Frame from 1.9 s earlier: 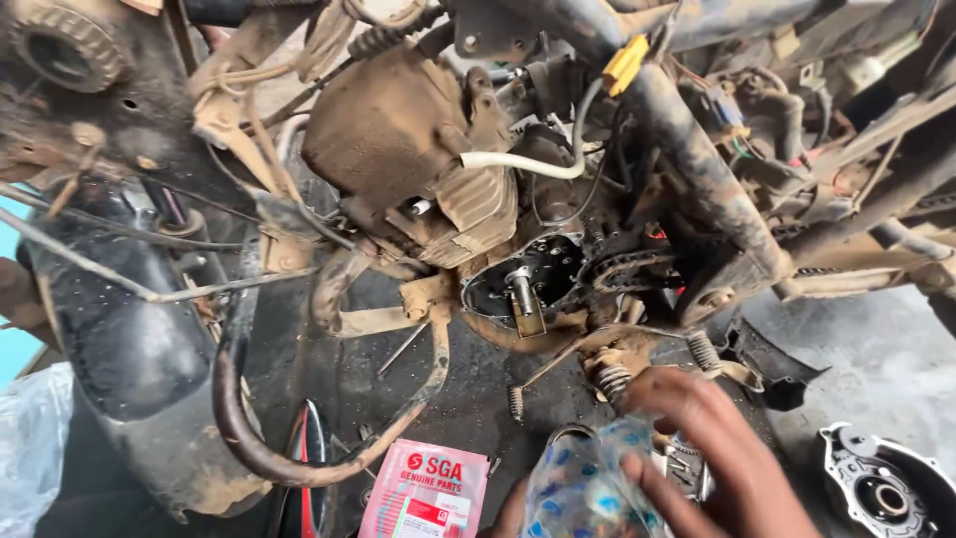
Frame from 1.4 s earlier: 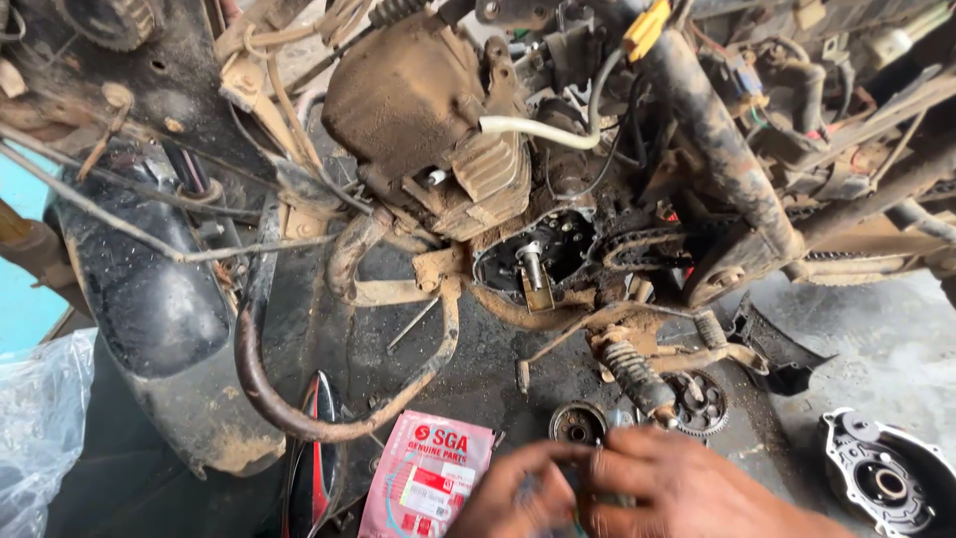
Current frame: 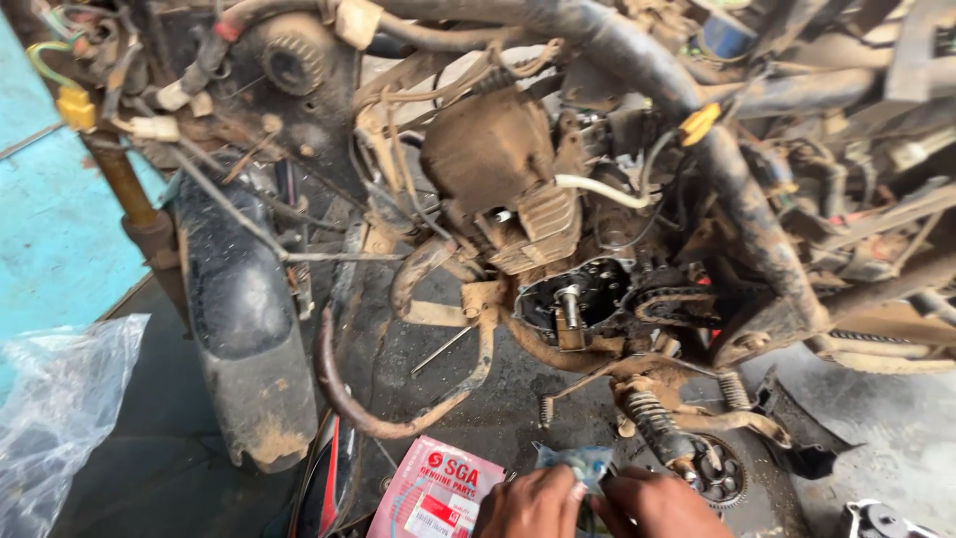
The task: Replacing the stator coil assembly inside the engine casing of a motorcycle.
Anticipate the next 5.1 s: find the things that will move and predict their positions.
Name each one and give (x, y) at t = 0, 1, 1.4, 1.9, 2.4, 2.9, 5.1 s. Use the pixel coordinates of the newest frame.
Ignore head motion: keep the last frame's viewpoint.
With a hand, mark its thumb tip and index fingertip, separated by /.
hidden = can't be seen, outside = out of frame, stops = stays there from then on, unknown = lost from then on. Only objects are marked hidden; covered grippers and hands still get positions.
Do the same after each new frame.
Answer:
yellow stator coil assembly with cable: hidden (599, 499) (597, 494) (580, 486) (560, 476) (538, 466) (627, 471)
small blue-printed plastic bag: (575, 475) (590, 465) (593, 465) (584, 459) (593, 459) (685, 411) hidden
left hand: (577, 496)/(572, 485) (554, 481)/(528, 430) (581, 503)/(551, 481) unknown
right hand: (599, 508)/(614, 502) (649, 448)/(642, 447) (632, 465)/(627, 455) (590, 507)/(594, 470) (641, 464)/(632, 470) (738, 415)/(724, 414) (650, 512)/(633, 445)

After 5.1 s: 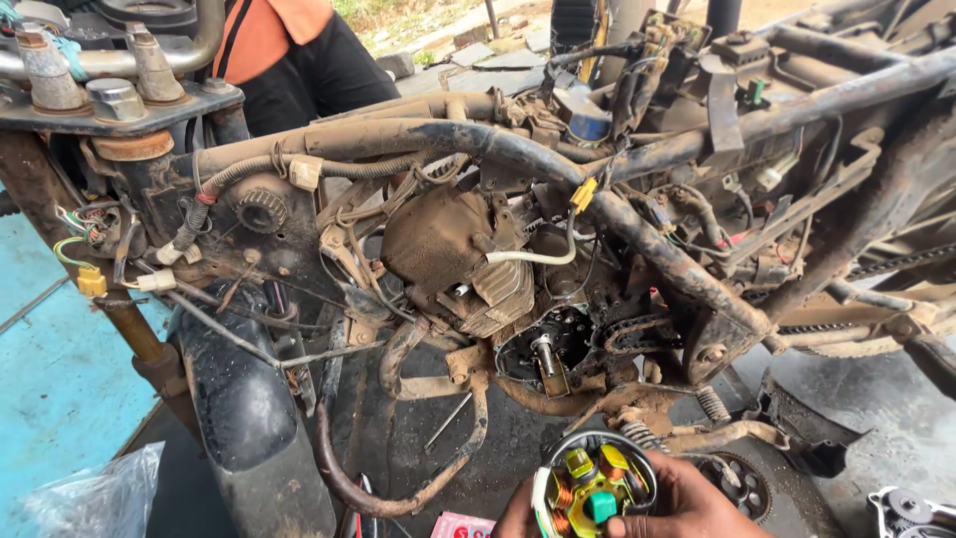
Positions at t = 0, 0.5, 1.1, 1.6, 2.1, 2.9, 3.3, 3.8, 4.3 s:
yellow stator coil assembly with cable: (595, 487) (588, 493) (582, 498) (537, 512) (538, 524) (485, 482) (489, 481) (484, 475) (494, 473)
right hand: (616, 521)/(599, 462) (608, 515)/(607, 450) (598, 504)/(609, 468) (608, 505)/(604, 487) (591, 511)/(584, 479) (597, 486)/(601, 442) (548, 525)/(559, 497) (543, 508)/(552, 482) (577, 500)/(558, 464)

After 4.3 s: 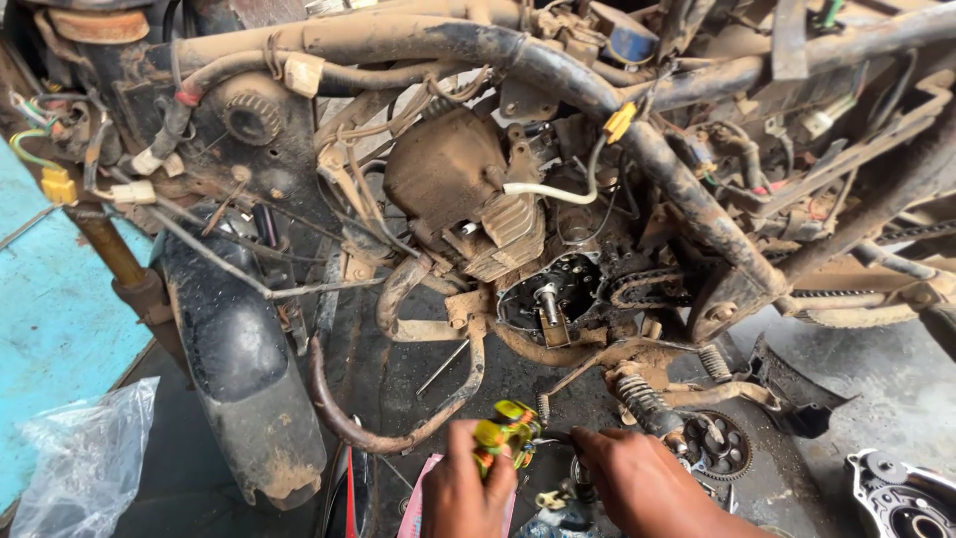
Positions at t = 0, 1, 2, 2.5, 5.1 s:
yellow stator coil assembly with cable: (508, 435) (503, 443) (544, 497) hidden (567, 523)
left hand: (503, 453)/(482, 431) (486, 442)/(483, 429) (579, 522)/(551, 487) (554, 528)/(554, 509) outside/(585, 511)
right hand: (594, 466)/(574, 428) (593, 455)/(575, 462) (603, 494)/(583, 472) (601, 511)/(603, 504) (633, 462)/(616, 434)

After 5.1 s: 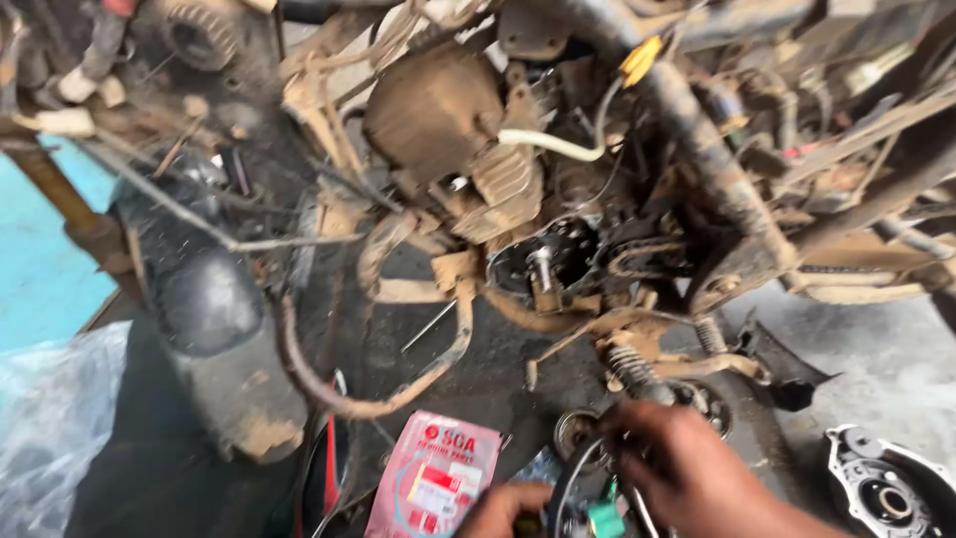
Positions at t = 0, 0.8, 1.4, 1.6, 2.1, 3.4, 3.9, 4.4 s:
yellow stator coil assembly with cable: (541, 523) (503, 531) (492, 508) (515, 509) (603, 502) (565, 450) (552, 445) (571, 458)
left hand: outside/(561, 504) (506, 494)/(508, 481) (524, 492)/(511, 489) (544, 491)/(532, 498) (650, 457)/(628, 457) (544, 361)/(557, 374) (524, 359)/(543, 369) (530, 364)/(550, 374)
right hand: (615, 467)/(598, 436) (640, 531)/(623, 506) (920, 237)/(902, 259) (946, 255)/(949, 286) (778, 390)/(788, 357) (678, 425)/(683, 461) (688, 509)/(684, 462) outside/(705, 478)

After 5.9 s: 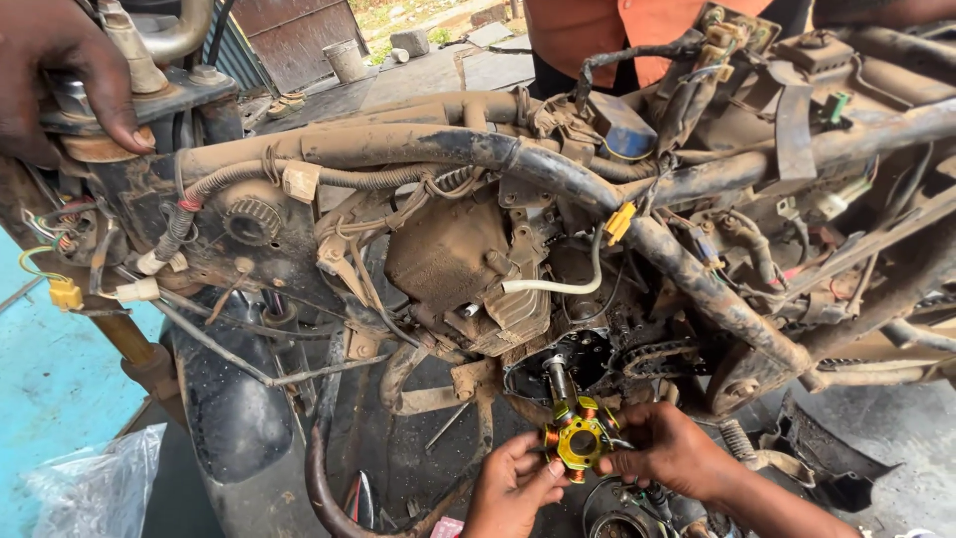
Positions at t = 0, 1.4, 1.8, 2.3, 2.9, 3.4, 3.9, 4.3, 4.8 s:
yellow stator coil assembly with cable: (581, 439) (571, 447) (564, 475) (569, 487) (584, 471) (559, 412) (558, 379) (555, 381) (561, 400)
left hand: (558, 460)/(555, 438) (534, 464)/(540, 419) (534, 470)/(516, 406) (564, 495)/(547, 425) (603, 518)/(565, 427) (571, 445)/(531, 387) (554, 407)/(534, 349) (550, 408)/(522, 354) (554, 428)/(546, 386)
right hand: (598, 458)/(606, 450) (617, 480)/(600, 465) (613, 497)/(598, 467) (613, 482)/(593, 446) (630, 471)/(607, 430) (585, 425)/(581, 394) (578, 392)/(583, 363) (575, 394)/(581, 361) (582, 415)/(583, 379)

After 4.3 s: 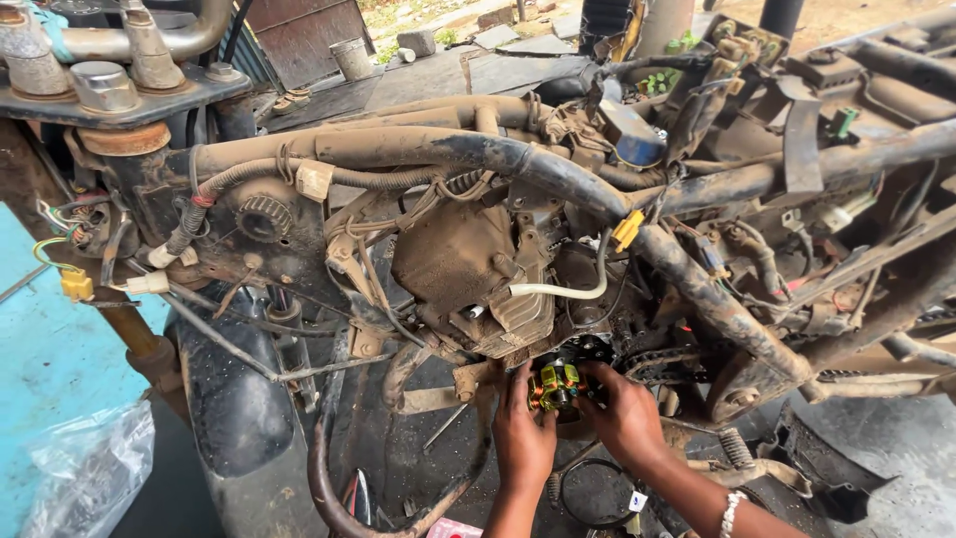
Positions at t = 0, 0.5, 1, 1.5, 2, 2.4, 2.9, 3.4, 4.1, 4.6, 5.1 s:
yellow stator coil assembly with cable: (559, 386) (565, 404) (561, 408) (566, 403) (566, 402) (558, 403) (561, 399) (562, 378) (564, 360) stops
left hand: (553, 412)/(527, 358) (558, 432)/(551, 390) (552, 432)/(540, 397) (547, 429)/(544, 393) (546, 430)/(552, 383) (551, 428)/(546, 381) (549, 427)/(543, 370) (544, 403)/(543, 355) (540, 386)/(542, 352) (541, 383)/(542, 349) (546, 379)/(543, 351)
right hand: (578, 399)/(585, 366) (585, 420)/(587, 385) (582, 422)/(592, 393) (580, 421)/(595, 396) (579, 420)/(594, 392) (583, 421)/(589, 387) (582, 413)/(587, 379) (580, 395)/(588, 369) (583, 376)/(587, 355) stops

